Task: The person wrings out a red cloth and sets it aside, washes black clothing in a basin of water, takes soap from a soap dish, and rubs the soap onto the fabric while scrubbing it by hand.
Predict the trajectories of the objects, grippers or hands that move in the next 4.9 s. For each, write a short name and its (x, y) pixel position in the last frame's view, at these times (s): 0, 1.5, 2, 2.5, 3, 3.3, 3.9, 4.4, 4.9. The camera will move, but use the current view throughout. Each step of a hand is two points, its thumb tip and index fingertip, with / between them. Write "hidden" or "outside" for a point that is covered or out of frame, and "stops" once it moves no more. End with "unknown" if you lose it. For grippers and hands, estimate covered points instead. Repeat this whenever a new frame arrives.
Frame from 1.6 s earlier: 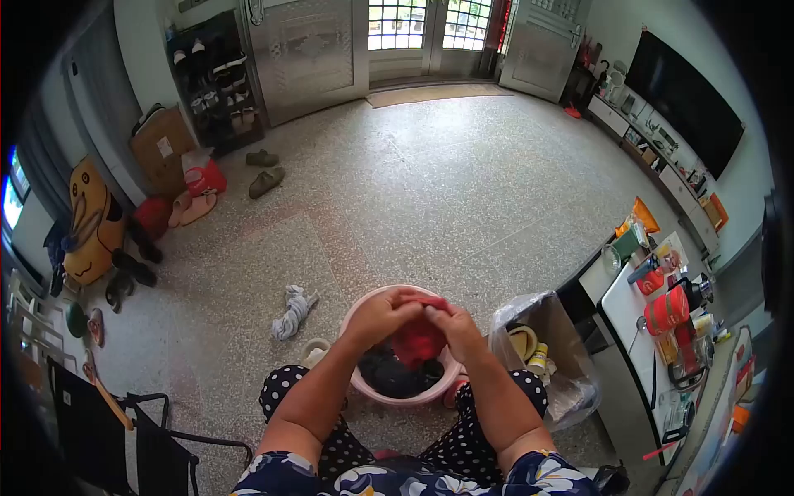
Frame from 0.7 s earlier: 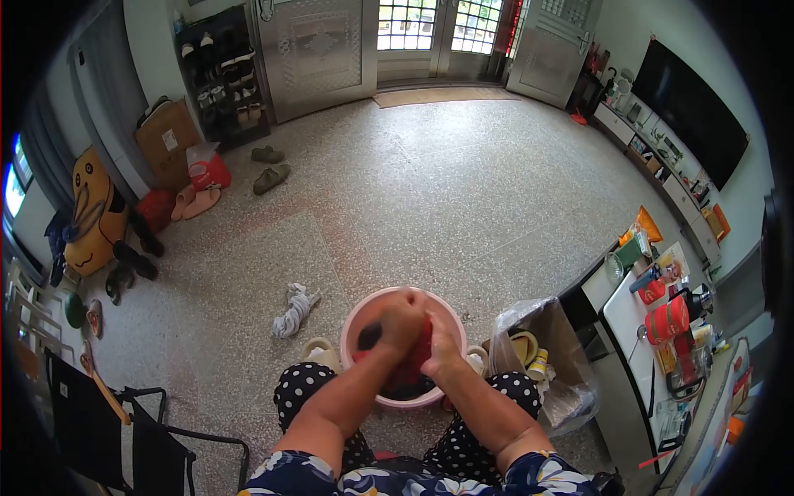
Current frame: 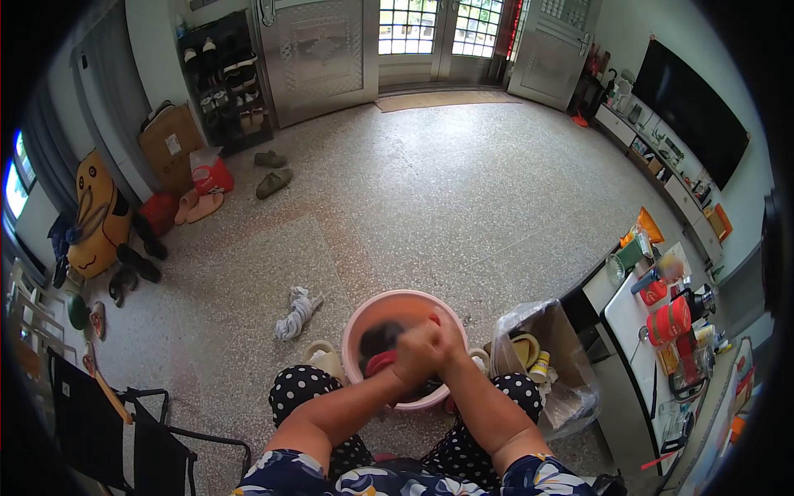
red cloth: (382, 362) (409, 359) (407, 354) (429, 340) (389, 317) (438, 310) (425, 328) stops
left hand: (447, 333)/(436, 341) (472, 360)/(457, 364) (464, 366)/(451, 371) (440, 340)/(435, 317) (365, 270)/(369, 266) (456, 334)/(449, 326) (458, 340)/(447, 349) (441, 341)/(430, 350) (406, 342)/(411, 334)
right hand: (442, 308)/(428, 312) (444, 300)/(444, 318) (440, 305)/(434, 321) (448, 301)/(438, 306) (420, 322)/(414, 318) (448, 295)/(438, 301) (439, 306)/(434, 318) (432, 311)/(417, 320) (450, 301)/(445, 299)

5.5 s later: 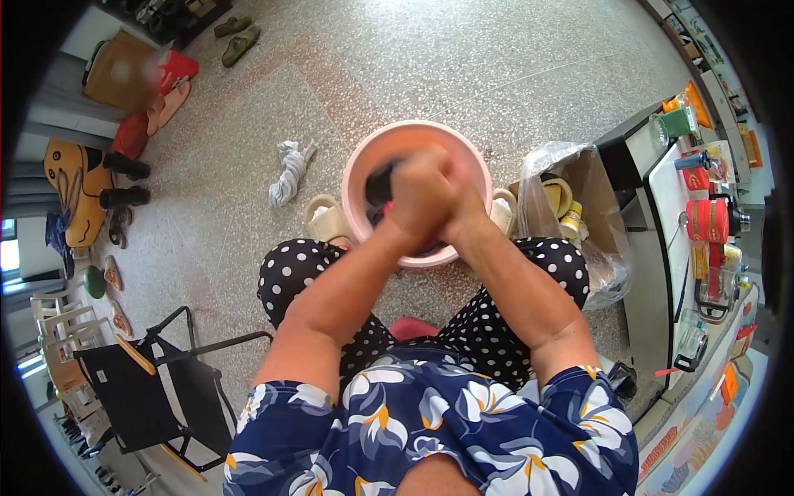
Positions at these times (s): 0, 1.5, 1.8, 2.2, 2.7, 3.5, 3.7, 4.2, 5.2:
red cloth: (428, 239) (433, 168) (435, 179) (439, 166) (426, 175) (424, 176) (424, 168) (415, 160) (440, 170)
left hand: (456, 160)/(445, 169) (426, 180)/(425, 164) (423, 174)/(419, 164) (462, 182)/(455, 178) (401, 157)/(397, 160) (399, 194)/(384, 173) (418, 182)/(410, 166) (414, 179)/(407, 156) (467, 175)/(456, 173)
right hand: (439, 159)/(422, 162) (423, 185)/(430, 175) (453, 157)/(455, 158) (452, 152)/(436, 151) (454, 153)/(449, 157) (446, 162)/(449, 162) (431, 148)/(430, 146) (424, 172)/(429, 155) (467, 178)/(455, 177)

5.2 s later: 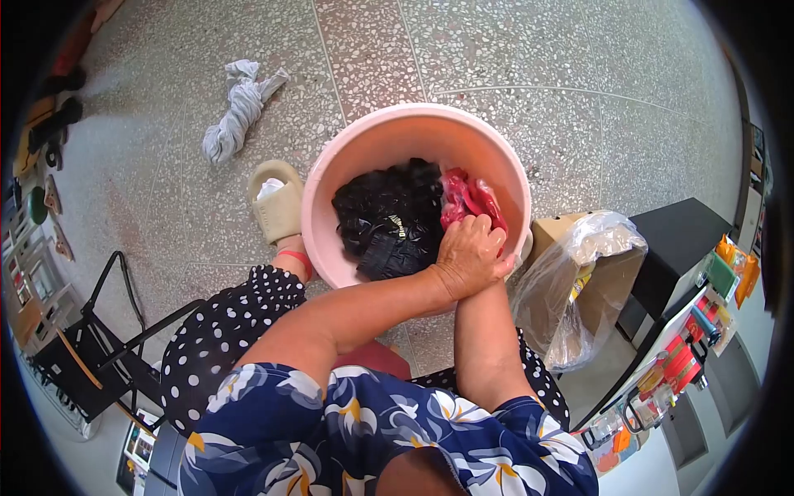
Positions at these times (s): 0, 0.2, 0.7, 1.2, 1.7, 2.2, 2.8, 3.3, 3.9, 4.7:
red cloth: (469, 201) (480, 199) (435, 164) (471, 195) (439, 200) (438, 161) (437, 294) (460, 321) (456, 310) (466, 266)
left hand: (507, 254)/(495, 246) (488, 207)/(476, 206) (416, 175)/(427, 149) (501, 248)/(497, 242) (435, 154)/(427, 156) (414, 176)/(422, 149) (432, 238)/(443, 232) (462, 357)/(483, 311) (470, 319)/(480, 309) (480, 324)/(489, 305)
right hand: (496, 215)/(482, 206) (486, 208)/(478, 199) (441, 188)/(452, 164) (493, 171)/(470, 161) (465, 171)/(453, 169) (454, 183)/(458, 170) (470, 334)/(473, 314) (521, 272)/(479, 233) (481, 229)/(465, 215) (549, 233)/(492, 210)

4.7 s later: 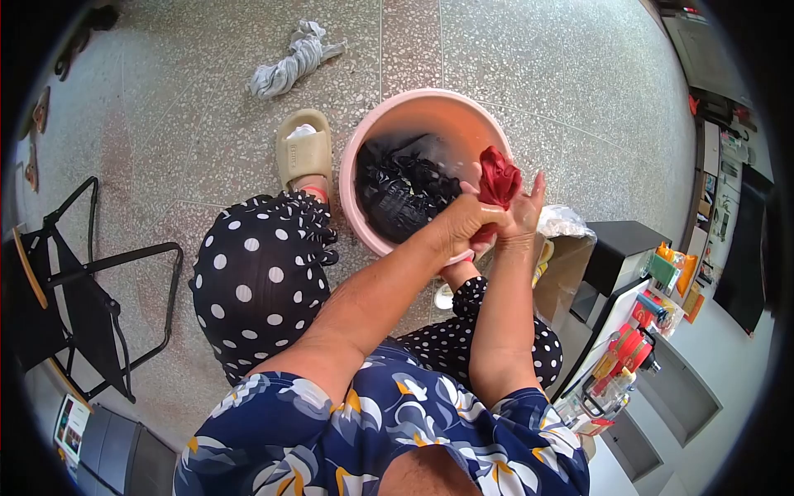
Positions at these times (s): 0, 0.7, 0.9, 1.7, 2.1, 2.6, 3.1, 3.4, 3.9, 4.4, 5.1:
red cloth: (498, 180) (500, 189) (466, 190) (356, 57) (287, 56) stops
black garment: (402, 188) (402, 188) (402, 188) (401, 193) (405, 186) (459, 198) (524, 210) (492, 215) (417, 186) (422, 179) (423, 184)
left hand: (508, 218)/(509, 212) (511, 223)/(511, 216) (483, 214)/(476, 210) (364, 73)/(331, 64) (313, 76)/(290, 64) (397, 128)/(394, 101) (498, 157)/(512, 170) (494, 155)/(505, 146) (446, 166)/(434, 121) (401, 164)/(413, 146) (445, 167)/(440, 123)
right hand: (542, 175)/(507, 157) (503, 155)/(491, 144) (471, 161)/(459, 156) (429, 197)/(443, 194) (384, 225)/(410, 187) (499, 205)/(497, 196) (577, 233)/(569, 202) (534, 241)/(520, 213) (434, 200)/(430, 199) (476, 203)/(474, 194) (453, 183)/(478, 177)

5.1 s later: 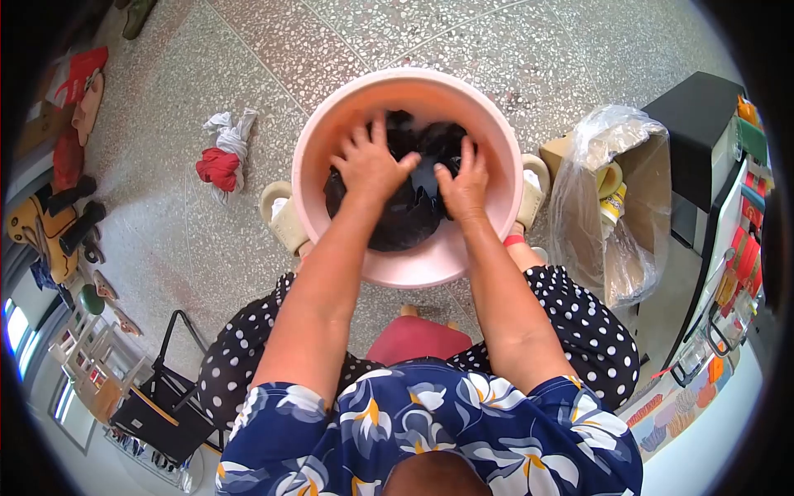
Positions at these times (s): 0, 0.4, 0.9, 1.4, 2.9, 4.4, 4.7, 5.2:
black garment: (409, 186) (404, 201) (420, 193) (390, 205) (400, 193) (406, 209) (409, 222) (437, 258)
left hand: (414, 159)/(375, 116) (413, 181)/(406, 157) (425, 159)/(422, 146) (453, 185)/(439, 188) (427, 225)/(411, 219) (414, 261)/(408, 245) (400, 259)/(372, 224) (409, 257)/(367, 221)
right hand: (439, 167)/(467, 139) (434, 175)/(434, 163) (477, 121)/(442, 122) (438, 167)/(425, 167) (446, 160)/(414, 169) (434, 230)/(437, 221) (480, 224)/(465, 209) (571, 337)/(525, 351)

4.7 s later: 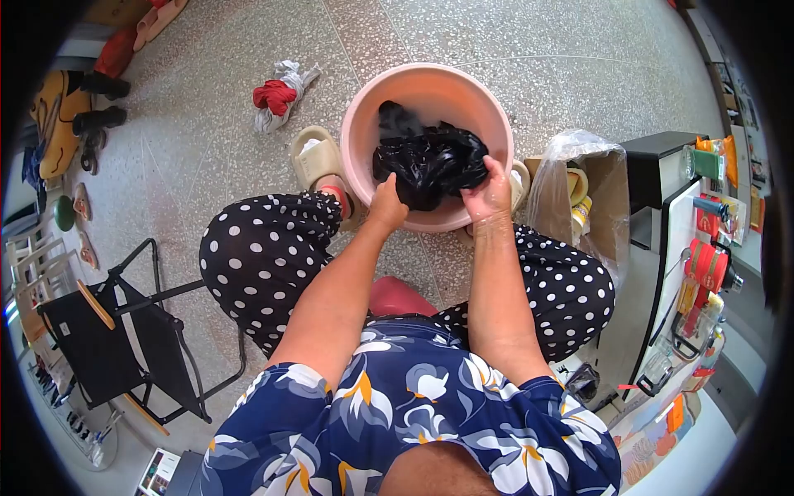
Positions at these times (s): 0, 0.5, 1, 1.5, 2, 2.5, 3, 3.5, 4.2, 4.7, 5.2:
black garment: (429, 161) (461, 154) (434, 132) (427, 137) (439, 144) (445, 149) (438, 149) (438, 145) (490, 141) (440, 159) (430, 144)
left hand: (407, 204)/(391, 172) (417, 200)/(391, 162) (431, 168)/(415, 170) (433, 192)/(435, 186) (406, 167)/(398, 175) (410, 181)/(390, 183) (400, 174)/(403, 177) (393, 143)/(396, 146) (402, 75)/(408, 87) (400, 176)/(402, 179) (411, 194)/(411, 193)
right hand: (487, 155)/(476, 147) (557, 125)/(536, 108) (495, 121)/(481, 115) (424, 171)/(445, 167) (473, 154)/(456, 147) (487, 155)/(465, 149) (441, 155)/(448, 146) (438, 187)/(450, 180) (563, 154)/(571, 137) (477, 166)/(474, 161) (419, 176)/(436, 156)

